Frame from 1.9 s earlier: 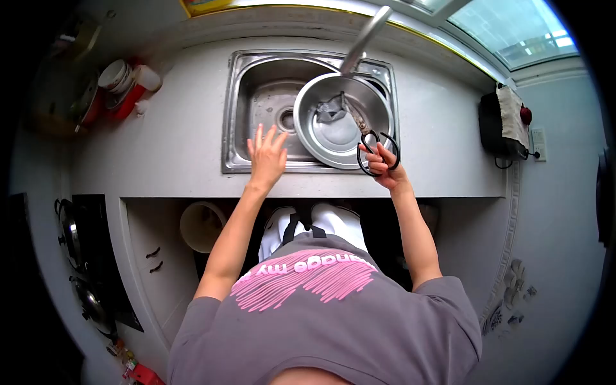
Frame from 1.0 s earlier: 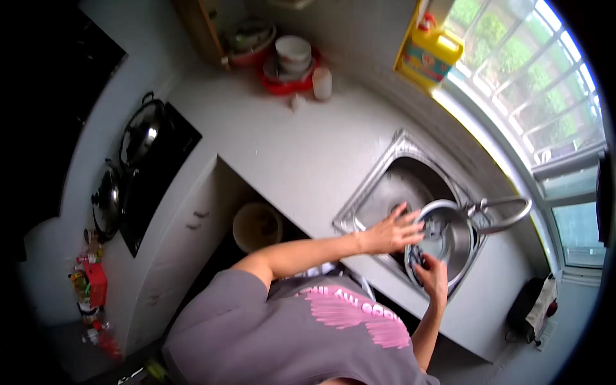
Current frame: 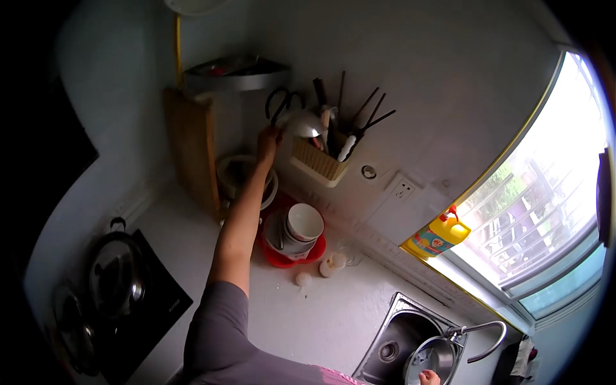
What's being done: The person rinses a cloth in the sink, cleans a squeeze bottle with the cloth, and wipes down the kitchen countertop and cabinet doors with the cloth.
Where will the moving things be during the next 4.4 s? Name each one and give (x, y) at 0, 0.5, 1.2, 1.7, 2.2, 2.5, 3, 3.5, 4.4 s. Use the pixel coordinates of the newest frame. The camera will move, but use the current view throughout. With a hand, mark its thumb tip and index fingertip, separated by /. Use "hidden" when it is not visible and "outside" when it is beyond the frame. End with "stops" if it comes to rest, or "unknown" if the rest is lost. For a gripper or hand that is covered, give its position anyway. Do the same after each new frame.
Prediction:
dark red cloth: (532, 354) (532, 354) (532, 354) (532, 354) (532, 354) (533, 352) outside (474, 331) outside
left hand: (275, 128)/(278, 137) (273, 154)/(275, 151) outside/(415, 379) (413, 384)/(411, 376) outside/(425, 381) outside outside outside outside
right hand: (419, 374)/(423, 371) (423, 374)/(424, 371) outside outside/(433, 382) (519, 372)/(520, 371) (532, 351)/(536, 350) outside (472, 335)/(477, 329) outside

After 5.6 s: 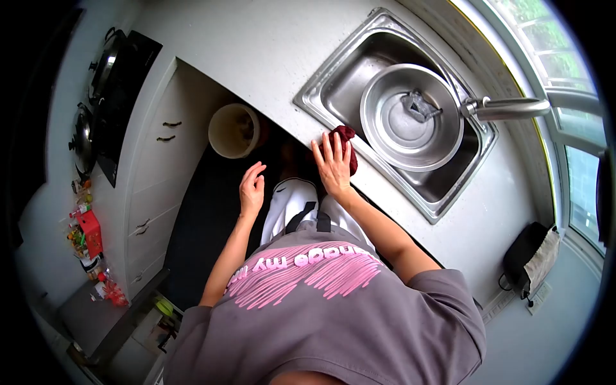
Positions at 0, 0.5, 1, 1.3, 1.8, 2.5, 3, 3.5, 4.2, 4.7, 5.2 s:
dark red cloth: (344, 146) (262, 83) outside (239, 43) outside (449, 46) (352, 14) (367, 11) (369, 3) (382, 15) (295, 87)
left hand: (260, 176)/(263, 166) (229, 116)/(233, 106) (237, 63)/(236, 49) (218, 58)/(214, 51) (246, 56)/(238, 44) stops
right hand: (321, 160)/(314, 142) (257, 114)/(254, 86) (345, 13)/outside (253, 70)/(249, 58) outside (439, 47)/(448, 52) (357, 37)/(355, 27) (368, 32)/(369, 18) (374, 19)/(376, 10) (382, 27)/(386, 18) (313, 109)/(301, 94)

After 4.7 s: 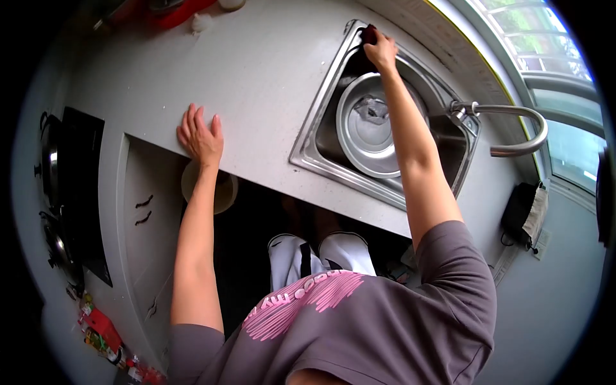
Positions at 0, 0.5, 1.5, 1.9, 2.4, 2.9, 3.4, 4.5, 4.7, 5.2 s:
dark red cloth: (371, 37) (305, 151) (284, 146) (423, 221) (351, 167) (460, 177) (465, 142) (468, 108) (468, 122) (474, 127)
left hand: (215, 117)/(200, 107) (216, 115)/(201, 107) (208, 115)/(203, 108) (207, 116)/(202, 108) (285, 160)/(273, 151) (321, 164)/(304, 157) (320, 164)/(304, 156) stops
right hand: (363, 45)/(364, 33) (315, 166)/(299, 155) (269, 171)/(263, 169) (413, 231)/(413, 234) (342, 175)/(334, 171) (456, 188)/(455, 182) (466, 152)/(470, 143) (473, 105)/(464, 94) (474, 135)/(469, 129) (475, 132)/(480, 121)

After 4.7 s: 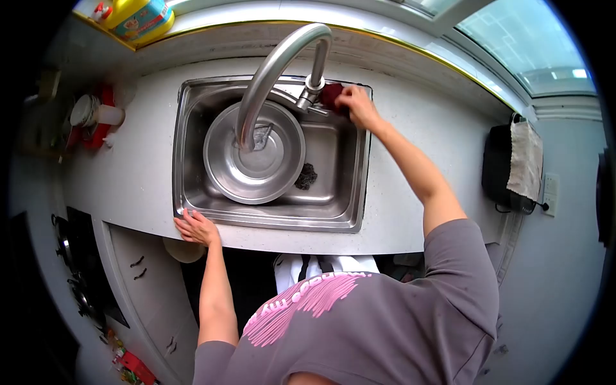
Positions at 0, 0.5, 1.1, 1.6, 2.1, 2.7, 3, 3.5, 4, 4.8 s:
dark red cloth: (334, 97) (349, 98) (345, 102) (360, 122) (250, 218) (167, 109) (237, 86) (283, 97) (201, 97) (297, 219)
left hand: (193, 212)/(184, 210) (194, 211)/(184, 210) (196, 211)/(184, 208) (197, 213)/(187, 209) (165, 212)/(157, 207) (166, 208)/(159, 204) (168, 208)/(159, 203) stops
right hand: (354, 107)/(339, 104) (355, 102)/(351, 86) (354, 111)/(348, 99) (355, 129)/(362, 121) (252, 228)/(256, 218) (170, 111)/(164, 103) (242, 89)/(229, 79) (284, 108)/(279, 95) (202, 114)/(193, 101) (301, 231)/(299, 232)

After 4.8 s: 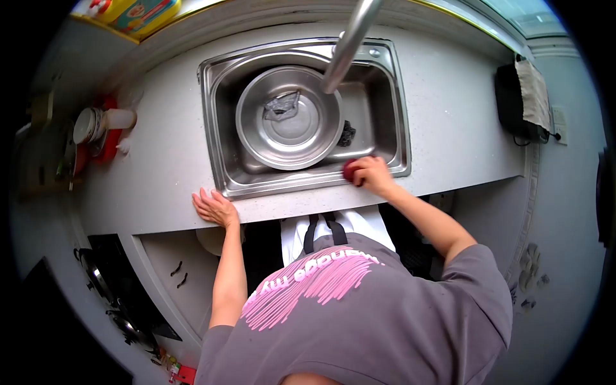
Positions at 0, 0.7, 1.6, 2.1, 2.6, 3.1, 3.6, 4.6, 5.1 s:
dark red cloth: (353, 171) (356, 68) (294, 132) (322, 130) (289, 129) (285, 131) (284, 127) (285, 129) (285, 123)
left hand: (213, 191)/(201, 189) (212, 192)/(201, 189) (265, 154)/(255, 147) (311, 115)/(314, 121) (314, 129)/(318, 132) (281, 127)/(298, 132) (284, 117)/(297, 128) (275, 131)/(254, 125) (296, 136)/(296, 117)
right hand: (360, 183)/(358, 184) (360, 69)/(354, 59) (301, 128)/(300, 125) (332, 123)/(329, 122) (310, 112)/(312, 117) (286, 144)/(292, 139) (293, 116)/(299, 124) (354, 68)/(359, 86) (330, 100)/(331, 101)

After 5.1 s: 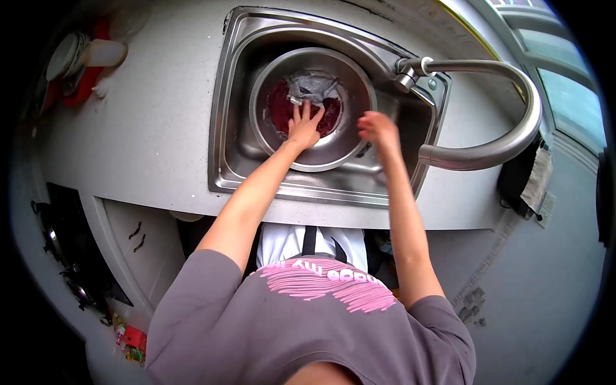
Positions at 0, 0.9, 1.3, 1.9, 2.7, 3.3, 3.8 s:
dark red cloth: (304, 112) (295, 118) (295, 127) (322, 129) (328, 132) hidden hidden
left hand: (312, 131)/(319, 109) (291, 118)/(304, 119) (283, 108)/(294, 114) (304, 98)/(321, 107) (320, 126)/(326, 125) (344, 197)/(336, 195) (353, 180)/(350, 175)
right hand: (371, 114)/(368, 113) (299, 110)/(302, 120) (295, 125)/(305, 120) (317, 117)/(319, 99) (340, 114)/(329, 107) (287, 154)/(281, 161) (308, 154)/(303, 158)

